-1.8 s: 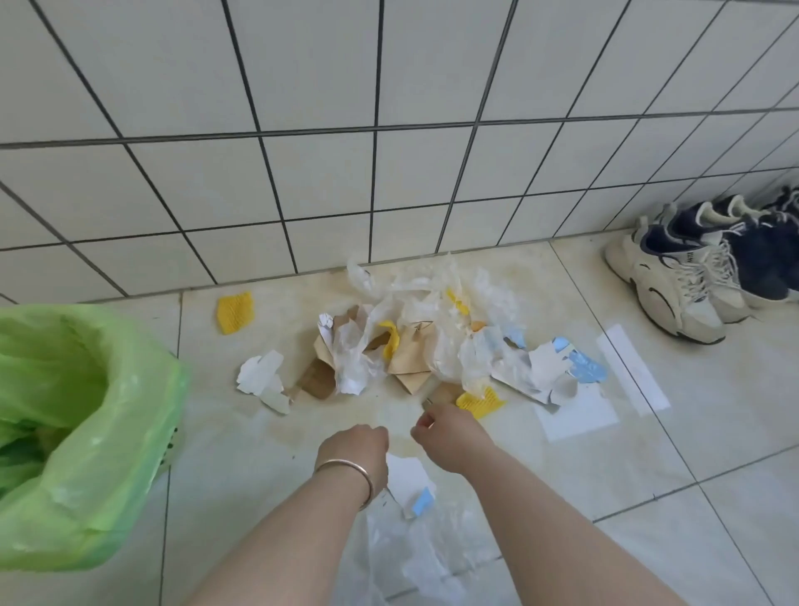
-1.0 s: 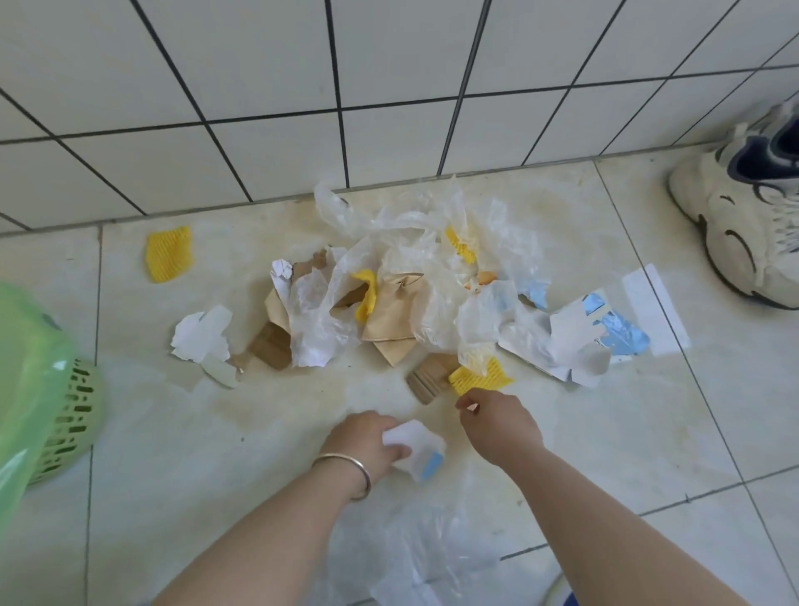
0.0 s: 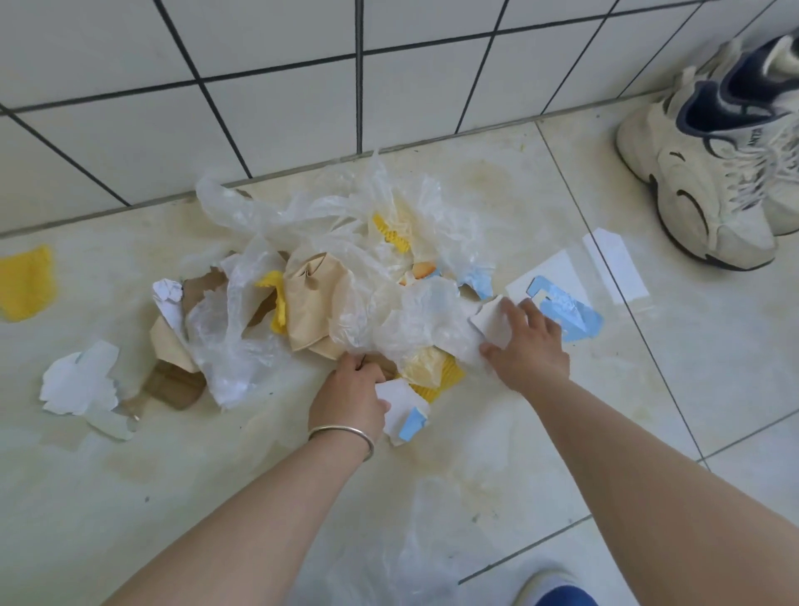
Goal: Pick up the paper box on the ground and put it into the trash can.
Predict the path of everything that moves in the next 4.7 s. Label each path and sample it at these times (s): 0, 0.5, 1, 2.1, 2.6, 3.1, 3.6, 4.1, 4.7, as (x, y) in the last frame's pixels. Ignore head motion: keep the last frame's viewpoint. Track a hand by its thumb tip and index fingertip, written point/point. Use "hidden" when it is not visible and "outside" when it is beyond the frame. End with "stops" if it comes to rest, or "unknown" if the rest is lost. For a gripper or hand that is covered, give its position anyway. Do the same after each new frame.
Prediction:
small white box scrap with blue corner: (402, 411) (369, 436) (293, 501) (288, 466) (341, 405) (334, 401) (345, 432) (420, 471) (398, 445)
small brown cardboard piece: (381, 365) (350, 401) (263, 487) (251, 457) (267, 429) (284, 401) (307, 429) (400, 460) (375, 434)
large white torn paper box: (496, 321) (439, 362) (395, 441) (379, 410) (388, 411) (380, 397) (407, 364) (479, 454) (470, 451)
flat blue paper box piece: (566, 310) (543, 404) (514, 435) (514, 435) (514, 435) (514, 435) (514, 435) (518, 422) (492, 410)
left hand: (384, 394)/(381, 373) (354, 428)/(346, 424) (273, 498)/(267, 474) (276, 470)/(275, 458) (331, 415)/(331, 396) (331, 410)/(326, 414) (345, 440)/(339, 434) (408, 476)/(404, 462) (386, 449)/(375, 431)
right hand: (487, 337)/(511, 294) (465, 385)/(475, 357) (405, 445)/(447, 436) (385, 415)/(423, 405) (394, 388)/(407, 393) (381, 372)/(414, 360) (414, 371)/(437, 324) (499, 450)/(507, 428) (495, 433)/(494, 405)

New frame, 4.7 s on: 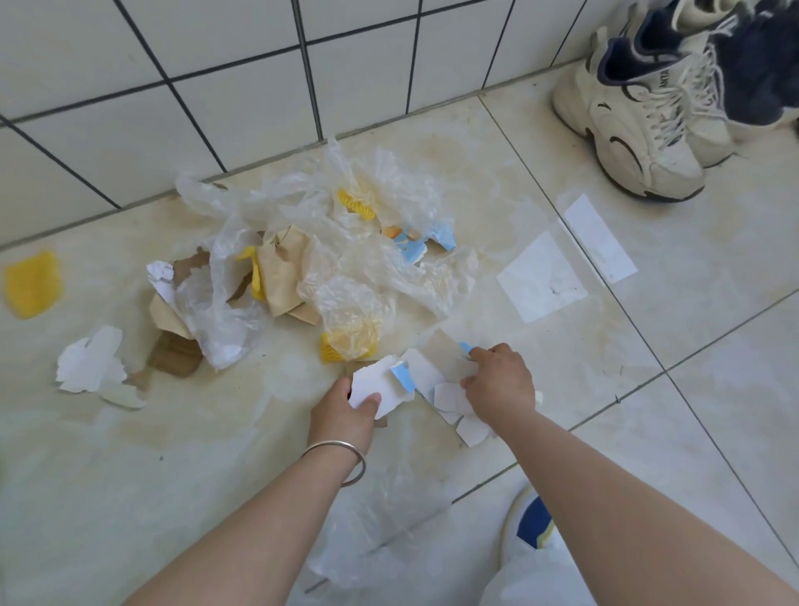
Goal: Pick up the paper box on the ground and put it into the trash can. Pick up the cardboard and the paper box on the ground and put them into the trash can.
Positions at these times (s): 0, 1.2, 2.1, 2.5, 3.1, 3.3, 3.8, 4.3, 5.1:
small white box scrap with blue corner: (382, 385) outside hidden hidden hidden hidden hidden hidden hidden
large white torn paper box: (449, 385) (73, 509) hidden hidden outside outside outside outside outside
flat blue paper box piece: (467, 350) outside hidden hidden hidden hidden hidden hidden hidden
left hand: (372, 390)/(362, 380) outside unknown
right hand: (471, 369)/(469, 347) outside/(27, 543) unknown

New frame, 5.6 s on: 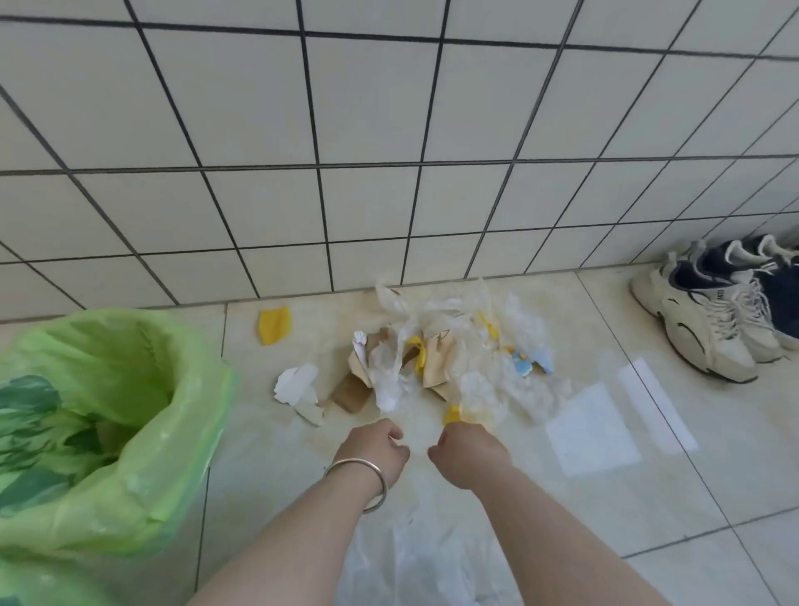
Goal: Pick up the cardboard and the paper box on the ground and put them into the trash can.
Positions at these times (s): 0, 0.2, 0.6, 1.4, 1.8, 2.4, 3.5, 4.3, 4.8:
wide brown cardboard piece: (378, 337) (378, 337) (378, 337) (378, 337) (390, 340) (395, 344) (377, 427) (382, 412) (398, 414)
tan and white folded box scrap: (358, 357) (358, 357) (358, 357) (358, 357) (360, 359) (367, 353) (353, 393) hidden hidden
white torn paperboard piece: (297, 390) (297, 390) (297, 390) (297, 390) (297, 390) (297, 390) (297, 390) (299, 389) (313, 401)
clear plastic wrapper: (390, 369) (390, 369) (391, 362) (304, 313) (310, 332) stops
left hand: (404, 444)/(403, 432) (386, 410)/(391, 403) (400, 381)/(372, 363) (340, 337)/(321, 342) (351, 365)/(345, 367) (374, 355)/(373, 367) (348, 405)/(352, 405) (306, 390)/(290, 383) (312, 404)/(296, 394)
right hand: (436, 444)/(444, 445) (427, 424)/(429, 427) (429, 407)/(424, 411) (416, 393)/(411, 393) (386, 365)/(382, 353) (370, 352)/(400, 343) (399, 402)/(400, 394) (380, 386)/(386, 384) (394, 388)/(401, 383)

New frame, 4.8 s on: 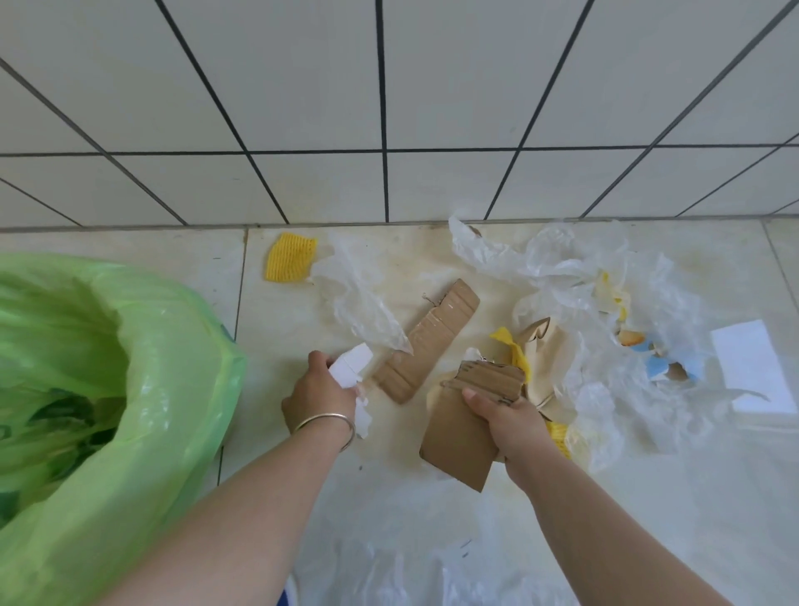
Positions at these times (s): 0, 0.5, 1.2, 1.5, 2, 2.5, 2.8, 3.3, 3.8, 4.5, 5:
wide brown cardboard piece: (467, 426) (484, 433) (522, 445) (527, 448) (562, 413) (586, 402) (631, 423) (586, 419) (570, 450) outside hidden
white torn paperboard piece: (352, 375) (410, 391) (455, 343) (456, 329) (439, 283) (538, 314) (553, 342) (554, 350) (530, 385) outside hidden
long brown cardboard strip: (427, 340) (447, 334) (451, 305) (464, 312) (482, 296) (586, 339) (602, 357) (599, 370) (580, 460) outside hidden
left hand: (350, 381)/(331, 364) (400, 382)/(396, 375) (447, 323)/(437, 325) (440, 328)/(432, 322) (434, 287)/(418, 287) (526, 312)/(512, 307) (532, 339)/(523, 338) (541, 351)/(530, 334) (515, 374)/(504, 345) outside/(367, 524) unknown
right hand: (463, 384)/(475, 377) (481, 393)/(485, 389) (513, 415)/(516, 410) (518, 418)/(519, 410) (564, 379)/(560, 370) (587, 371)/(590, 369) (634, 390)/(644, 393) (588, 389)/(585, 382) (576, 410)/(568, 395) outside unknown

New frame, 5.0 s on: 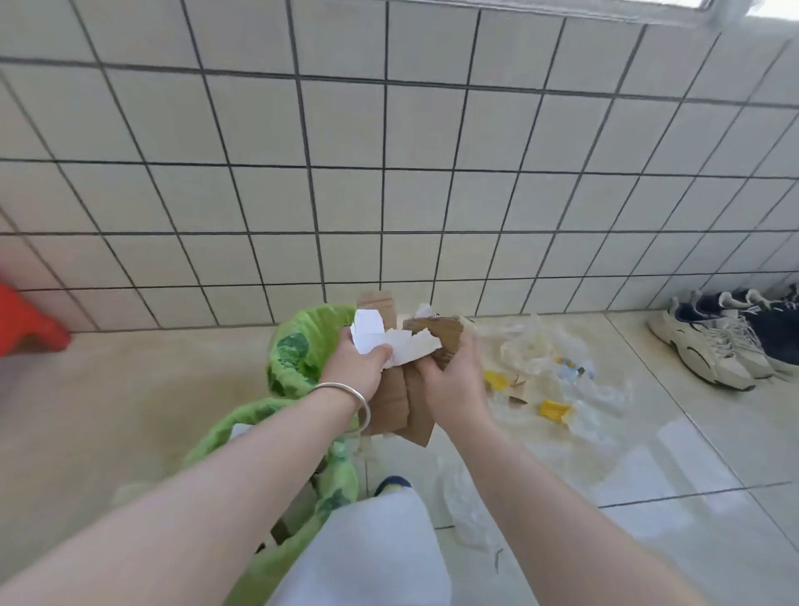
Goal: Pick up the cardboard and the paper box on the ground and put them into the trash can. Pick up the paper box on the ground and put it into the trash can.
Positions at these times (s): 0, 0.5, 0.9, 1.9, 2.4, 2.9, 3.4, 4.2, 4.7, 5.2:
wide brown cardboard piece: (427, 375) (253, 423) (276, 458) hidden hidden hidden hidden hidden hidden hidden
white torn paperboard piece: (387, 340) (234, 404) (269, 472) (250, 430) stops
long brown cardboard strip: (382, 369) (233, 423) (257, 477) hidden hidden hidden hidden hidden hidden hidden
tan folded paper box: (519, 344) (519, 344) (519, 344) (519, 344) (519, 344) (519, 344) (525, 365) (520, 376) (518, 374) (520, 360)
blue box piece with orange print: (573, 367) (573, 367) (573, 367) (573, 367) (573, 367) (573, 367) (573, 367) (569, 369) (510, 346) (568, 349)
left hand: (385, 343)/(370, 326) (226, 416)/(225, 393) (258, 483)/(250, 470) (435, 420)/(429, 415) (514, 413)/(515, 418) (524, 391)/(527, 386) (532, 390)/(531, 368) (511, 405)/(505, 379) (513, 384)/(504, 387) (512, 362)/(517, 346)
right hand: (418, 348)/(426, 326) (273, 406)/(286, 368) (288, 459)/(293, 447) (453, 419)/(447, 415) (542, 419)/(540, 427) (547, 397)/(540, 402) (566, 380)/(560, 371) (553, 366)/(576, 380) (521, 370)/(517, 359) (564, 358)/(564, 356)

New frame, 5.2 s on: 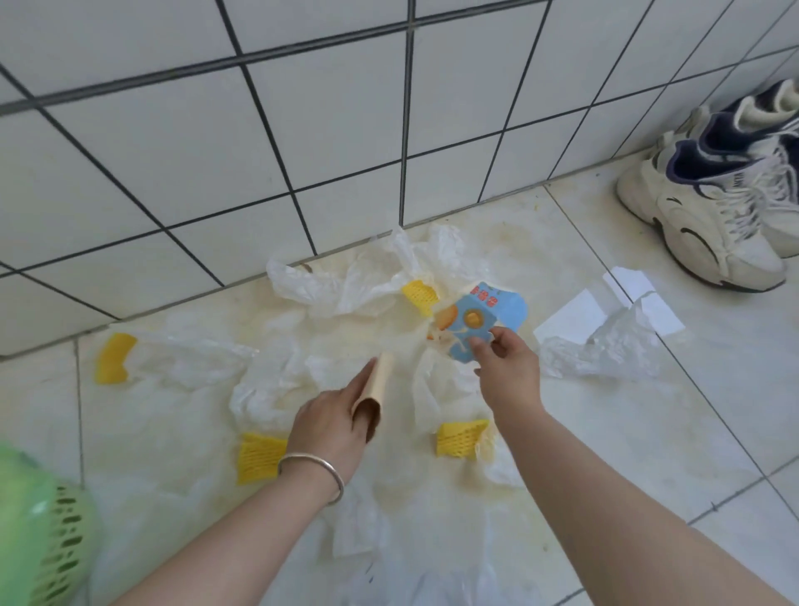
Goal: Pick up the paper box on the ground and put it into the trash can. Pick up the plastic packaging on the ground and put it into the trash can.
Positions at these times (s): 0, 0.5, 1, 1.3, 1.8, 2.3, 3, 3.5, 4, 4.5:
tan folded paper box: (372, 394) (386, 413) outside hidden hidden outside hidden hidden hidden hidden
blue box piece with orange print: (476, 320) (463, 408) (216, 561) outside hidden outside hidden hidden hidden hidden
clear plastic packaging film: (456, 587) (456, 587) (456, 587) (456, 587) (456, 587) (456, 587) (456, 587) (456, 587) (383, 576) (377, 595)
left hand: (362, 390)/(372, 343) (378, 443)/(399, 431) outside unknown
right hand: (471, 338)/(469, 338) (468, 417)/(464, 422) (229, 561)/(208, 574) outside unknown

